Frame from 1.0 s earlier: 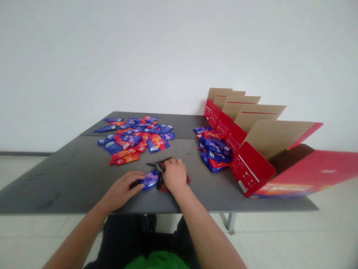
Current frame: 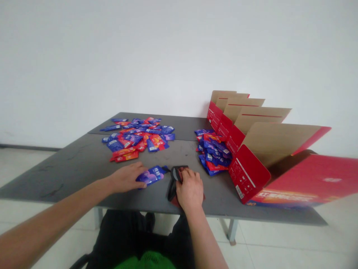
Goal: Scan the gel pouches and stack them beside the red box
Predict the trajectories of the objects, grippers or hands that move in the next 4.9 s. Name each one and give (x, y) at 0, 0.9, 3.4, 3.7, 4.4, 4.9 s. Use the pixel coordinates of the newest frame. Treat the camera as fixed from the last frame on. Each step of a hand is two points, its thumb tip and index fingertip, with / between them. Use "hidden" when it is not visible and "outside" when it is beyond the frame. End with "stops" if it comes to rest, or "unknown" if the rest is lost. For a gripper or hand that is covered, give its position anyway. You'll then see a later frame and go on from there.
blue gel pouch: hidden hidden hidden hidden (133, 134) (152, 176)
right hand: (180, 180)/(181, 174) (184, 182)/(181, 175) (182, 181)/(180, 170) (181, 181)/(181, 172) (181, 180)/(179, 174) (174, 177)/(173, 170)

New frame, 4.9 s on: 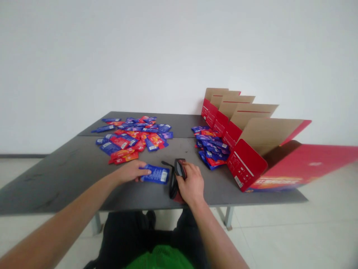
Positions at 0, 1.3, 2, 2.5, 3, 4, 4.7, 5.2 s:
black and dark red handheld tool: (180, 180) (160, 179) (180, 169) (177, 168) (167, 172) (165, 174) (192, 172) (192, 179)
blue gel pouch: (155, 175) (149, 182) (160, 178) (160, 178) (155, 179) (154, 178) (166, 174) (164, 175)
left hand: (152, 173)/(146, 177) (151, 177)/(150, 180) (151, 177)/(149, 180) (151, 177)/(149, 180) (151, 177)/(150, 181) (151, 178)/(151, 180) (151, 178)/(151, 179) (145, 182)/(147, 181)
right hand: (179, 173)/(177, 167) (160, 171)/(160, 168) (176, 163)/(175, 159) (174, 164)/(173, 160) (166, 168)/(166, 163) (167, 168)/(166, 164) (190, 167)/(189, 163) (193, 173)/(191, 168)

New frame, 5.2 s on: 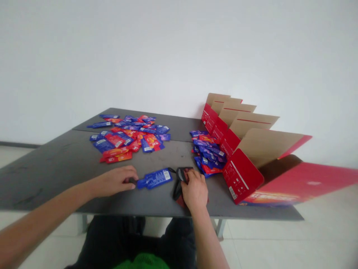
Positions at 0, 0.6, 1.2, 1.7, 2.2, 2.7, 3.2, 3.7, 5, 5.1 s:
black and dark red handheld tool: (185, 186) (184, 186) (184, 186) (185, 185) (143, 180) (157, 174) (149, 180) (150, 184) (153, 182) (168, 175)
blue gel pouch: (156, 179) (158, 178) (160, 171) (161, 163) (130, 181) (141, 182) (137, 183) (138, 185) (141, 184) (150, 179)
left hand: (135, 185)/(138, 183) (149, 191)/(152, 180) (152, 175)/(154, 175) (155, 168)/(155, 170) (136, 184)/(135, 188) (139, 183)/(136, 191) (139, 182)/(139, 188) stops
right hand: (186, 179)/(185, 174) (186, 179)/(185, 173) (186, 180)/(185, 173) (186, 180)/(185, 173) (144, 178)/(144, 171) (157, 169)/(157, 164) (153, 173)/(153, 167) (152, 175)/(151, 169) (156, 172)/(155, 168) (163, 168)/(163, 167)

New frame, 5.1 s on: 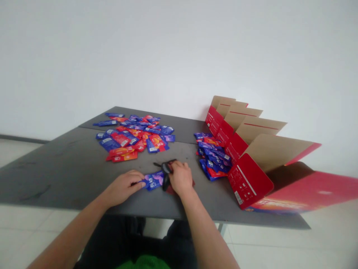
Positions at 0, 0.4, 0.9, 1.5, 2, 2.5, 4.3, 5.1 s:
black and dark red handheld tool: (173, 176) (168, 179) (163, 181) (167, 180) (185, 196) (181, 198) (185, 196) (182, 199)
blue gel pouch: (155, 180) (153, 181) (150, 182) (152, 182) (156, 178) (170, 153) (184, 145) (184, 145)
left hand: (145, 184)/(145, 187) (145, 183)/(145, 187) (145, 183)/(145, 188) (145, 184)/(144, 188) (144, 181)/(141, 188) (172, 144)/(168, 148) (114, 156)/(112, 155) unknown
right hand: (168, 170)/(168, 168) (165, 172)/(164, 171) (162, 173)/(161, 171) (165, 172)/(163, 169) (186, 192)/(183, 183) (183, 197)/(181, 188) (186, 197)/(184, 185) (187, 198)/(181, 186)

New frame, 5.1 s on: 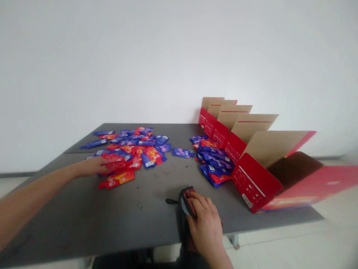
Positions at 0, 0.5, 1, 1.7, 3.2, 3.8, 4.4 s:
black and dark red handheld tool: (190, 216) (190, 216) (165, 208) (179, 198) (161, 206) (147, 217) (165, 205)
red gel pouch: hidden hidden hidden (157, 205) (146, 209) (172, 196) (151, 209)
right hand: (195, 214)/(186, 201) (194, 214)/(187, 201) (164, 199)/(164, 195) (174, 189)/(173, 186) (169, 194)/(169, 189) (153, 203)/(155, 196) (165, 195)/(165, 191)

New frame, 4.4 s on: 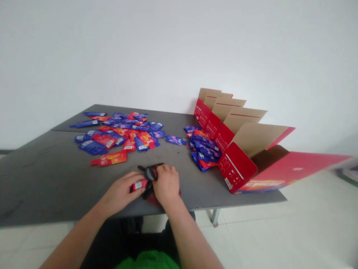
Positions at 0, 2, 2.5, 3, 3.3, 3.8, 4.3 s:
black and dark red handheld tool: (155, 183) (174, 182) (175, 182) (148, 184) (176, 173) (173, 173) (173, 172)
red gel pouch: (142, 185) (144, 181) (140, 166) (170, 169) (156, 177) stops
left hand: (142, 187)/(146, 182) (134, 194)/(142, 180) (134, 171)/(136, 169) (152, 177)/(156, 175) (148, 181)/(154, 171) stops
right hand: (156, 174)/(156, 171) (176, 175)/(176, 171) (177, 176)/(176, 171) (149, 177)/(148, 172) (174, 166)/(173, 163) (168, 166)/(168, 163) (170, 166)/(171, 162)

